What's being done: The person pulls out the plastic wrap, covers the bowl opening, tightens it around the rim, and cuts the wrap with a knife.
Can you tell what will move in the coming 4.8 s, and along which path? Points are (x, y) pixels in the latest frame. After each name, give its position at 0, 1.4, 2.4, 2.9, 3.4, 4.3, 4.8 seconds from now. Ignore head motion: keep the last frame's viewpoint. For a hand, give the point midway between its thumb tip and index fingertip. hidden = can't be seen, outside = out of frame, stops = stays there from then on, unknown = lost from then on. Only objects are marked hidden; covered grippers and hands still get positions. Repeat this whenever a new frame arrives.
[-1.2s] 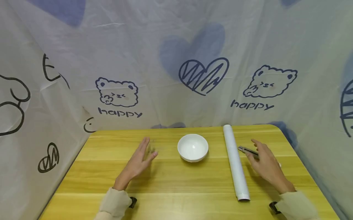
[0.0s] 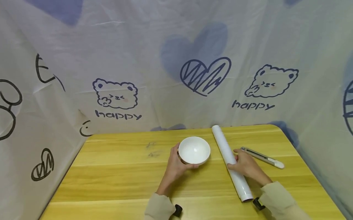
white bowl: (194, 151) (194, 159) (194, 156) stops
roll of plastic wrap: (231, 162) (211, 144) (204, 140) (199, 139) stops
gray and white utility knife: (263, 158) (261, 158) (265, 141) stops
left hand: (187, 151) (183, 156) (182, 152) (182, 149) (175, 136) (172, 138) (171, 139)
right hand: (227, 155) (209, 143) (204, 137) (199, 137) (209, 137) (220, 138) (223, 138)

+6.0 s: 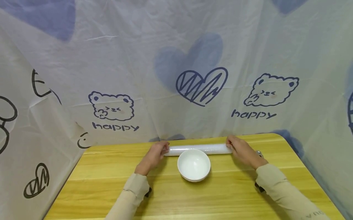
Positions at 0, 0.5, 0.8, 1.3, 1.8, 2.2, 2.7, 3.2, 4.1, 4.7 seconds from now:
left hand: (168, 148) (166, 150) (170, 150) (169, 149) (174, 148) (179, 148) (183, 147) (184, 147) stops
right hand: (223, 143) (217, 145) (216, 142) (211, 144) (206, 144) (205, 142) (202, 144) (202, 140) (199, 141) (197, 143)

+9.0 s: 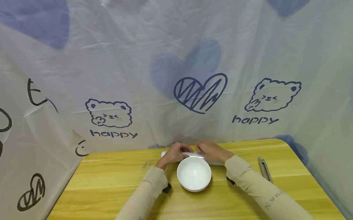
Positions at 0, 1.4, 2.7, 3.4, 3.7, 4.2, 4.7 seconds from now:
left hand: (189, 152) (189, 151) (187, 151) (185, 151) (184, 151) (172, 151) (171, 147)
right hand: (196, 149) (194, 151) (193, 149) (193, 148) (195, 149) (198, 151) (211, 150)

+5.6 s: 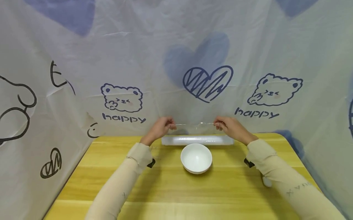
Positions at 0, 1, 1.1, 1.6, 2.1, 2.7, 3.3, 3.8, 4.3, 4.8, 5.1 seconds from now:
roll of plastic wrap: (197, 140) (198, 137) (197, 138) (196, 140) (194, 142) (194, 145) stops
left hand: (173, 125) (172, 115) (172, 114) (171, 113) (168, 112) (167, 115) (165, 138) (165, 169) (167, 176) (167, 180) (169, 180)
right hand: (212, 124) (212, 113) (212, 112) (212, 111) (210, 110) (211, 112) (215, 142) (216, 169) (217, 179) (215, 183) (214, 183)

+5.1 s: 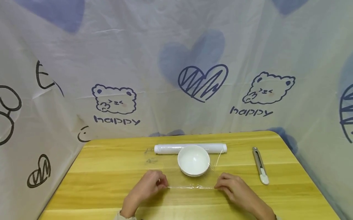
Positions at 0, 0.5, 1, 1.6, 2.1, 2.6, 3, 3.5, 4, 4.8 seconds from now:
white bowl: (194, 161) (194, 161) (194, 161) (193, 160) (193, 160) (193, 160) (192, 160) (183, 164) (179, 164) (180, 161)
roll of plastic wrap: (191, 148) (191, 148) (191, 148) (191, 148) (191, 148) (191, 148) (191, 148) (196, 157) (198, 169) (199, 168)
left hand: (166, 183) (168, 179) (172, 172) (178, 163) (178, 165) (179, 163) (184, 167) (166, 158) (162, 152) (171, 155)
right hand: (212, 184) (212, 178) (209, 170) (205, 161) (203, 156) (211, 136) (206, 141) (206, 159) (200, 171) (196, 159)

